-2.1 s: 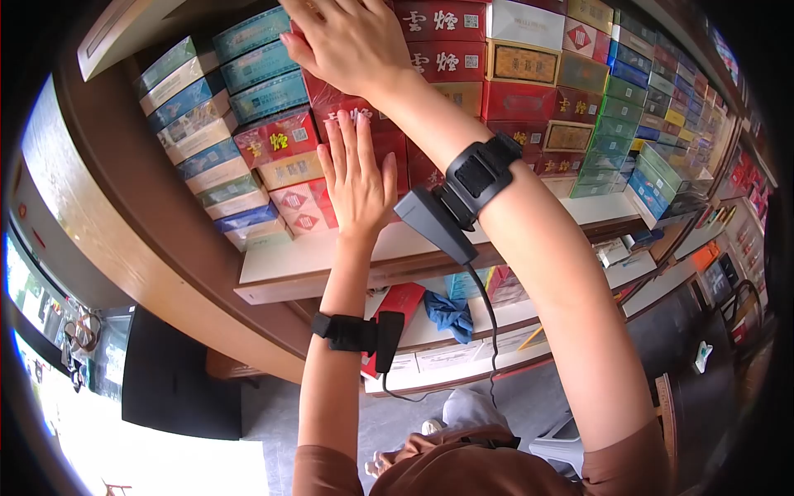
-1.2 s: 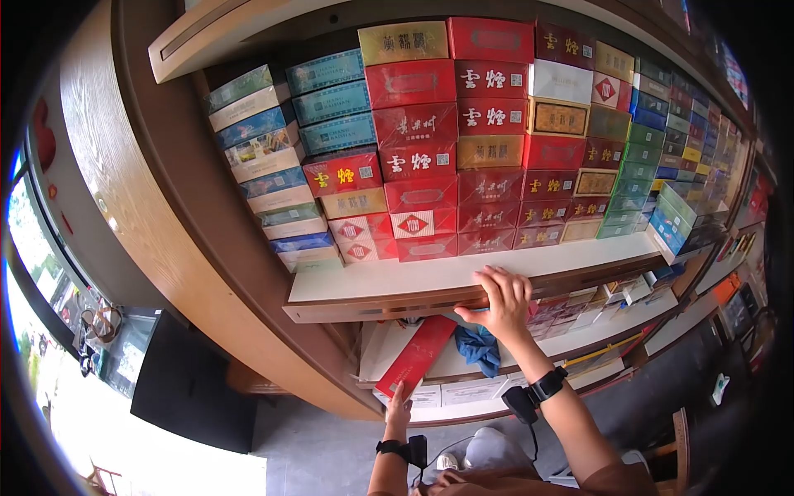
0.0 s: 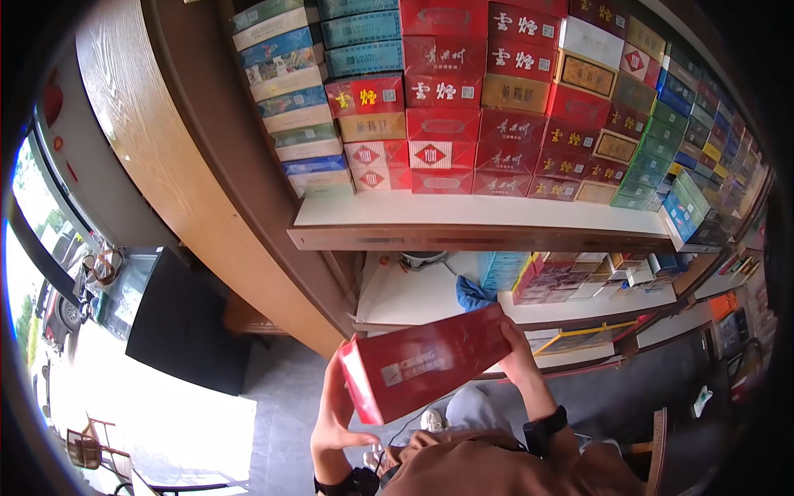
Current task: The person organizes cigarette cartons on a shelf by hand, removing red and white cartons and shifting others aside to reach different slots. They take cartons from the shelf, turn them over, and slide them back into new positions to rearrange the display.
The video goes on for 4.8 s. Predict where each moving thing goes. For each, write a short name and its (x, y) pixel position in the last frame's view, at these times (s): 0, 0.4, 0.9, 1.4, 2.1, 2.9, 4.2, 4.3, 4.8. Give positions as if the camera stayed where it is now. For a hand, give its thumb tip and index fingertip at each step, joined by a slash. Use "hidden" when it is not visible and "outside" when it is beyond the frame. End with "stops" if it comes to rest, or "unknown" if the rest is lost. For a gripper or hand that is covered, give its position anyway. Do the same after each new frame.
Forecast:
red Changbaishan cigarette carton: (426, 361) (436, 359) (384, 408) (272, 302) (286, 253) (300, 203) (333, 156) (323, 147) (328, 114)
stack of teal, red and gold cartons: (363, 58) (363, 58) (363, 58) (363, 58) (370, 60) (366, 4) (370, 21) (367, 23) (353, 32)
left hand: (382, 447)/(343, 344) (434, 428)/(370, 324) (375, 479)/(358, 454) (230, 467)/(228, 467) (239, 406)/(234, 393) (305, 320)/(284, 331) (382, 270)/(377, 235) (373, 230)/(371, 204) (392, 126)/(382, 81)
right hand: (503, 324)/(492, 313) (489, 334)/(475, 331) (443, 333)/(433, 338) (373, 131)/(376, 81) (355, 144)/(337, 82) (344, 77)/(320, 17) outside outside outside

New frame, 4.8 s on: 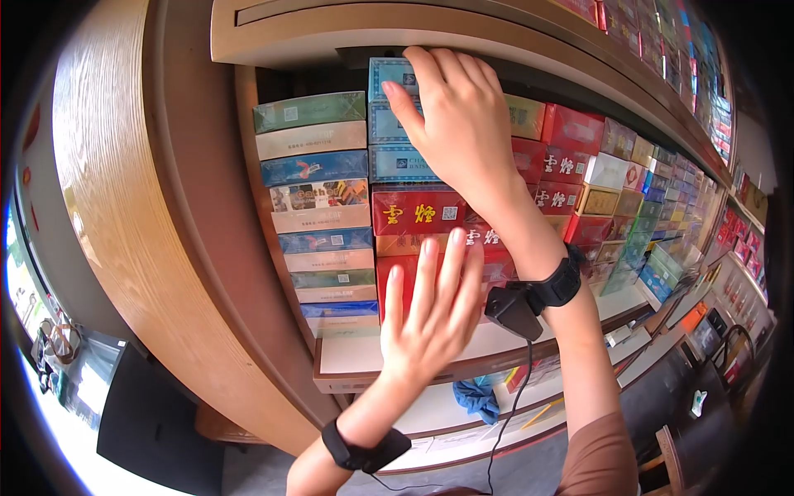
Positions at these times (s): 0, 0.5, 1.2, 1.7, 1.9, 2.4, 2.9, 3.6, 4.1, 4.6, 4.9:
red Changbaishan cigarette carton: (399, 275) (446, 275) (424, 276) stops
left hand: (469, 290)/(468, 245) (457, 244)/(428, 200) (454, 243)/(437, 193) (425, 372)/(420, 344) (426, 383)/(417, 351) (406, 383)/(411, 351) (409, 381)/(415, 356) stops
right hand: (390, 89)/(415, 64) (374, 93)/(414, 53) (489, 331)/(507, 289) (511, 361)/(522, 335) (519, 356)/(525, 334) (515, 360)/(524, 336) (515, 360)/(526, 337) (517, 361)/(527, 340) (517, 359)/(526, 338) (520, 356)/(527, 338) (515, 361)/(526, 337)

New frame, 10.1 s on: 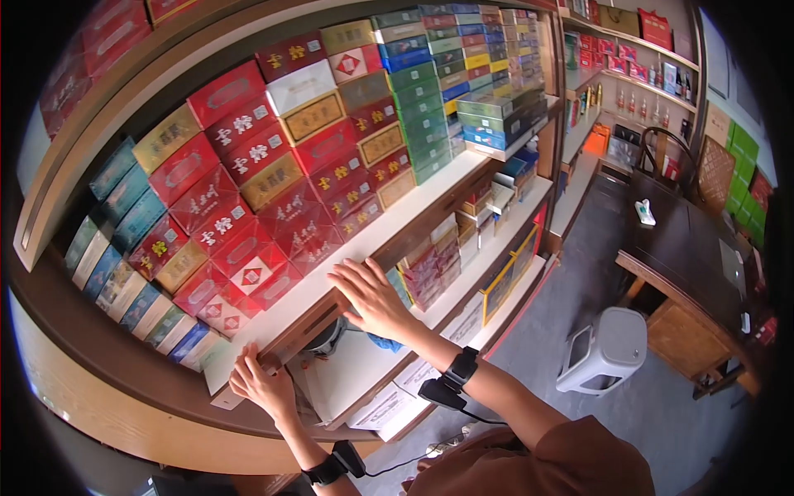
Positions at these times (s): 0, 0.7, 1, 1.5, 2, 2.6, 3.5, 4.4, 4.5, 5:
white Huangshan cigarette carton: (443, 229) (446, 228) (434, 254) (542, 247) (460, 216) (427, 184) (433, 174) stops
stack of red and gold cartons: (257, 153) (257, 153) (257, 153) (257, 153) (257, 153) (257, 153) (257, 153) (267, 151) (262, 142) (252, 131)
left hand: (270, 364)/(251, 346) (269, 364)/(249, 345) (272, 361)/(250, 346) (269, 365)/(252, 347) (272, 370)/(251, 347) (269, 366)/(251, 347) (267, 355)/(243, 342) (314, 271)/(293, 235) (312, 255)/(286, 220) (307, 243)/(290, 212)
right hand: (350, 310)/(336, 278) (391, 246)/(418, 211) (426, 278)/(465, 237) (615, 314)/(649, 256) (433, 275)/(506, 238) (399, 234)/(432, 190) (251, 136)/(229, 112) (299, 229)/(268, 206) (294, 216)/(262, 197) (291, 201)/(253, 188)

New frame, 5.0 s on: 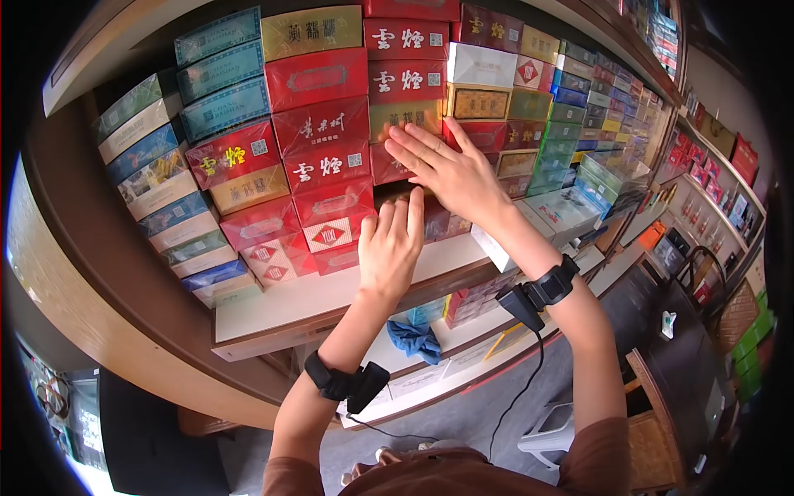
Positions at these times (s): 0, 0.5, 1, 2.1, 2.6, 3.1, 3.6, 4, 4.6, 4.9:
white Huangshan cigarette carton: (550, 218) (550, 218) (550, 218) (525, 303) (437, 359) (426, 332) (444, 303) (443, 259) (440, 260) (433, 252)
dark red Huangguoshu carton with yellow stripe: (403, 211) (386, 323) (316, 323) (299, 309) stops
stack of red and gold cartons: (406, 81) (406, 75) (405, 75) (404, 74) (405, 74) (406, 75) (407, 84) (408, 92) (406, 92) (408, 114)
left hand: (408, 227)/(411, 188) (364, 451)/(374, 454) (242, 379)/(215, 370) (487, 331)/(504, 323) (410, 474)/(425, 482) (445, 458)/(458, 456) (461, 423)/(497, 404) (472, 333)/(503, 303) (542, 333)/(554, 317) (504, 274)/(514, 250)

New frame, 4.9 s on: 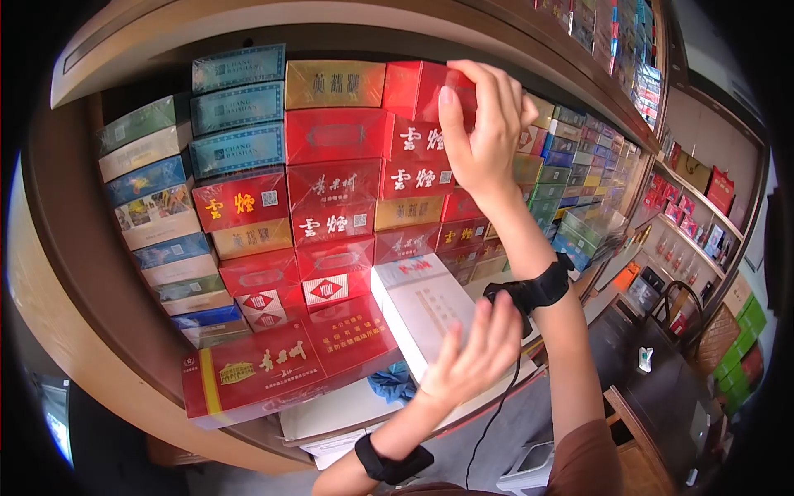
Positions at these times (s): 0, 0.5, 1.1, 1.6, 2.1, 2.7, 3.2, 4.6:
white Huangshan cigarette carton: (428, 310) (388, 279) (391, 269) stops
dark red Huangguoshu carton with yellow stripe: (295, 358) (295, 358) (295, 358) (295, 354) (413, 448) (524, 425) (535, 381) (530, 347)
stack of red and gold cartons: (416, 179) (397, 177) (414, 171) stops
left hand: (497, 331)/(507, 311) (451, 260)/(419, 222) (254, 452)/(236, 452) (178, 398)/(197, 386) outside/(321, 458) (518, 455)/(512, 449) (523, 432)/(522, 419) (272, 364)/(263, 345)
right hand: (439, 92)/(453, 69) (383, 134)/(424, 66) (356, 253)/(376, 199) (396, 404)/(391, 403) (436, 480)/(413, 462) (559, 453)/(536, 438) (559, 420)/(558, 410) (566, 377)/(556, 368)

